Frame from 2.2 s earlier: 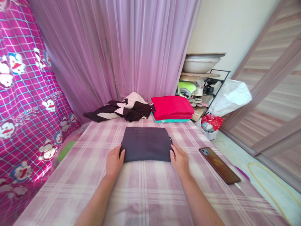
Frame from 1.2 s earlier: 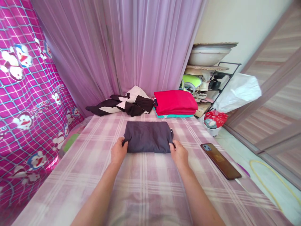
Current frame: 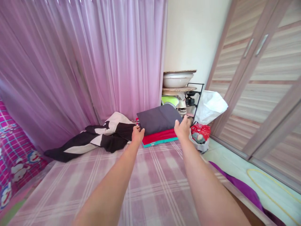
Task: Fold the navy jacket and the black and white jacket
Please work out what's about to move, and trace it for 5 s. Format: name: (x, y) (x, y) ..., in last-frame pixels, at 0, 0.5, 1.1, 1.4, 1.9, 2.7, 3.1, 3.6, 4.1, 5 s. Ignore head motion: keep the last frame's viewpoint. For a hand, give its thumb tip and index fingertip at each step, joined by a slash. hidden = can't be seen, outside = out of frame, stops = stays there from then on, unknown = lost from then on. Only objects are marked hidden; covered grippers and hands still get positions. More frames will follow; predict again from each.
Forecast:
black and white hooded jacket: (103, 135) (103, 135) (103, 135) (104, 139) (101, 154) (92, 177) (100, 171) (106, 167) (97, 161) (90, 163)
left hand: (144, 127)/(140, 123) (141, 143)/(137, 135) (103, 147)/(106, 138) (100, 152)/(104, 149) (87, 195)/(94, 191) outside (106, 165)/(107, 159) (111, 151)/(112, 149) (90, 140)/(91, 134) (104, 178)/(106, 174)
right hand: (176, 121)/(183, 115) (159, 154)/(159, 147) (156, 160)/(153, 158) (157, 159)/(154, 158) (152, 167)/(148, 165) (144, 212)/(145, 207) (146, 201)/(148, 199) (148, 200)/(151, 203) (150, 197)/(148, 192) (153, 171)/(151, 167)

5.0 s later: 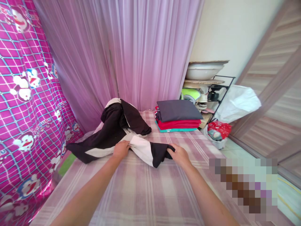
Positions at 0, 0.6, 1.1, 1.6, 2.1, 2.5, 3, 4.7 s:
black and white hooded jacket: (119, 135) (122, 149) (121, 150) (131, 154) (129, 154) (126, 149) (124, 154) (133, 163)
left hand: (129, 146)/(130, 144) (136, 168)/(138, 171) (132, 181)/(132, 186) (138, 183)/(142, 173) (115, 128)/(116, 118) (112, 123)/(111, 119) (103, 139)/(94, 138) (112, 141)/(112, 136)
right hand: (168, 148)/(166, 146) (166, 141)/(167, 136) (158, 148)/(156, 142) (181, 150)/(181, 141) (167, 141)/(168, 138) (160, 85)/(157, 89) (163, 147)/(165, 141) (209, 145)/(218, 139)

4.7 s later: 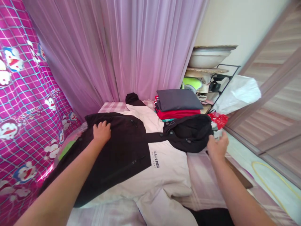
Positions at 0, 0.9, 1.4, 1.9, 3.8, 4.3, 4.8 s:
black and white hooded jacket: (132, 151) (127, 143) stops
left hand: (110, 130)/(110, 125) (125, 126)/(124, 121) (117, 122)/(114, 119) (117, 122)/(115, 119) (121, 123)/(122, 118) (120, 123)/(122, 119) (119, 124)/(120, 121)
right hand: (207, 134)/(216, 128) (141, 122)/(142, 118) (143, 121)/(145, 117) (137, 121)/(138, 118) unknown

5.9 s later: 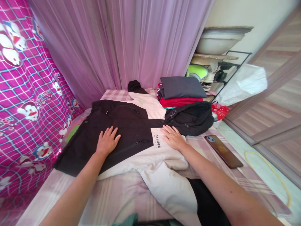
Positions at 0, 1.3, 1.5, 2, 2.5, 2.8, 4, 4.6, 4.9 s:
left hand: (119, 136)/(117, 128) (132, 138)/(134, 136) (141, 143)/(143, 141) (133, 143)/(132, 144) (129, 142)/(130, 141) (133, 145)/(135, 145) (135, 114)/(138, 113) (135, 112)/(137, 111) (136, 110)/(136, 111)
right hand: (163, 136)/(160, 129) (164, 136)/(161, 130) (164, 136)/(161, 130) (163, 136)/(161, 130) (163, 136)/(161, 130) (163, 136)/(161, 130) (156, 120)/(156, 117) stops

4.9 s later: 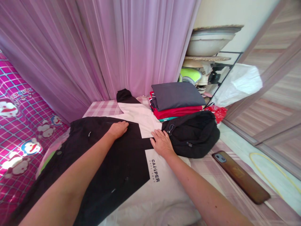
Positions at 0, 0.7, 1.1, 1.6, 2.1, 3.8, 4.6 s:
left hand: (127, 128)/(128, 128) (141, 140)/(140, 134) (141, 139)/(139, 133) (141, 139)/(139, 132) (141, 139)/(138, 132) (160, 122)/(168, 124) (177, 126)/(175, 129)
right hand: (152, 138)/(151, 133) (153, 136)/(152, 131) (173, 127)/(173, 127) (163, 129)/(163, 123) (207, 119)/(214, 115) (175, 114)/(169, 117) (195, 103)/(186, 104)

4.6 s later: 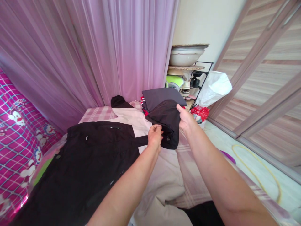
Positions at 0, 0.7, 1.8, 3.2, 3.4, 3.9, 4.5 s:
left hand: (162, 123)/(161, 126) (154, 123)/(151, 120) unknown
right hand: (175, 105)/(169, 105) (180, 106)/(176, 105) (124, 142)/(124, 138) (142, 129)/(142, 123) (143, 127)/(144, 121) (142, 128)/(145, 124) (143, 143)/(144, 136)

